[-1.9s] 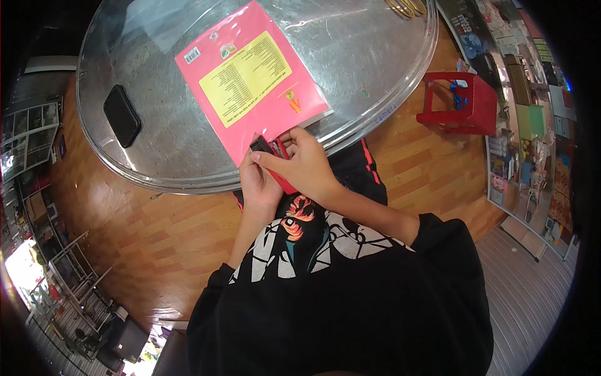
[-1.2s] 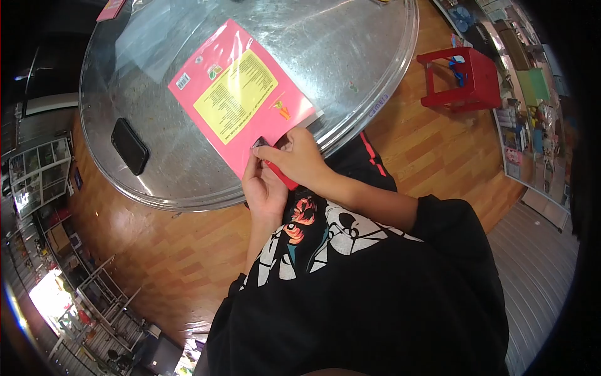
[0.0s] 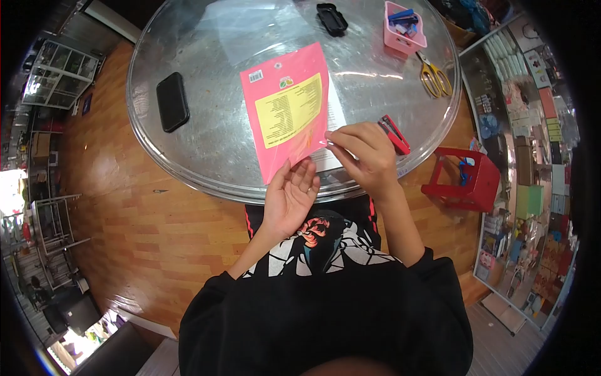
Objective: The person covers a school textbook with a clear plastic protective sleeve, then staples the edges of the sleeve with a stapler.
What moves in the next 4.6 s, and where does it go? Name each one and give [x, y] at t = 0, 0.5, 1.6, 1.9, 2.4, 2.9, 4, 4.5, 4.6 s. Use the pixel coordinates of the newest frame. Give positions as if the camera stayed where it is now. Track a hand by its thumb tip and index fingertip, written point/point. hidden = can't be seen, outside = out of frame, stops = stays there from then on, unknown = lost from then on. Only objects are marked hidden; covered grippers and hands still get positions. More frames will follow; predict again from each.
pink textbook in a clear plastic sleeve: [289, 113] [270, 112] [243, 122] [243, 120] [247, 121] [247, 117] [251, 120] [263, 116] [267, 110]
left hand: [287, 163]/[297, 159] [274, 168]/[269, 150] [214, 170]/[206, 168] [212, 170]/[206, 169] [219, 174]/[209, 173] [218, 174]/[213, 171] [217, 176]/[217, 179] [250, 166]/[248, 169] [275, 159]/[271, 161]
right hand: [334, 146]/[334, 136] [300, 160]/[295, 148] [234, 166]/[203, 154] [234, 178]/[217, 134] [223, 157]/[221, 162] [229, 158]/[222, 153] [230, 171]/[222, 158] [265, 174]/[268, 158] [285, 176]/[285, 161]

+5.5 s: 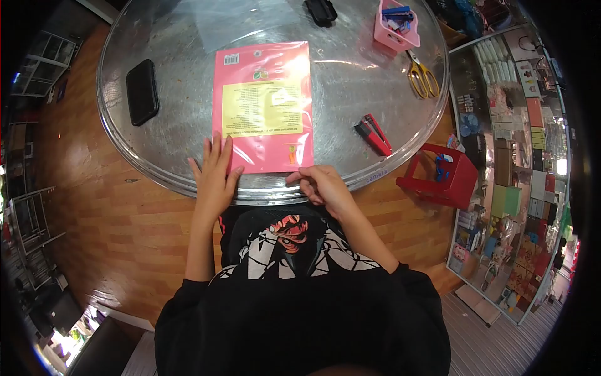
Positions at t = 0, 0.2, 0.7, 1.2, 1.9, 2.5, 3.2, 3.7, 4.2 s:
pink textbook in a clear plastic sleeve: [263, 107] [256, 106] [255, 107] [254, 108] [253, 107] [250, 107] [254, 106] [259, 106] [263, 104]
red and black stapler: [374, 135] [374, 135] [374, 135] [368, 132] [298, 183] [297, 183] [362, 170] [357, 138] [350, 135]
left hand: [239, 167]/[227, 140] [222, 164]/[220, 153] [274, 171]/[279, 178] [279, 173]/[281, 176] [279, 174]/[282, 174] [278, 172]/[284, 172] [305, 143]/[288, 107] [228, 144]/[199, 138] [235, 140]/[224, 136]
right hand: [304, 167]/[291, 180] [286, 170]/[275, 185] [286, 172]/[279, 193] [358, 133]/[377, 115] [284, 163]/[285, 164] [282, 161]/[284, 161] [361, 146]/[360, 144] [344, 136]/[362, 120] [337, 135]/[354, 119]

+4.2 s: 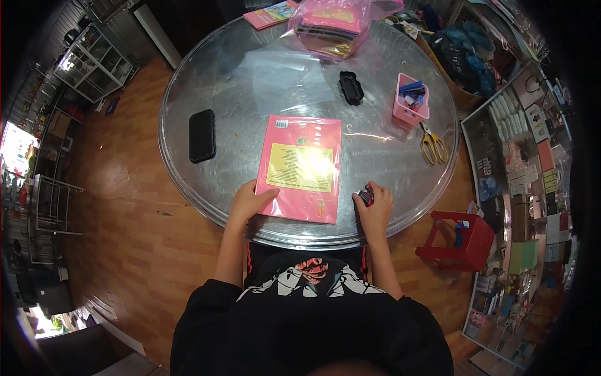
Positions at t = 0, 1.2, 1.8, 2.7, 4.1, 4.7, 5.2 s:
pink textbook in a clear plastic sleeve: [300, 166] [337, 255] [290, 205] [282, 202] [267, 191] [275, 182] [300, 134]
left hand: [276, 191]/[266, 187] [245, 237]/[271, 231] [238, 213]/[258, 200] [260, 223]/[263, 212] [246, 213]/[250, 206] [213, 180]/[229, 174] [268, 121]/[281, 115]
right hand: [357, 197]/[371, 183] [388, 186]/[339, 187] [326, 204]/[318, 182] [299, 172]/[294, 172] [291, 169]/[282, 165] [304, 181]/[303, 165] [305, 134]/[306, 111]

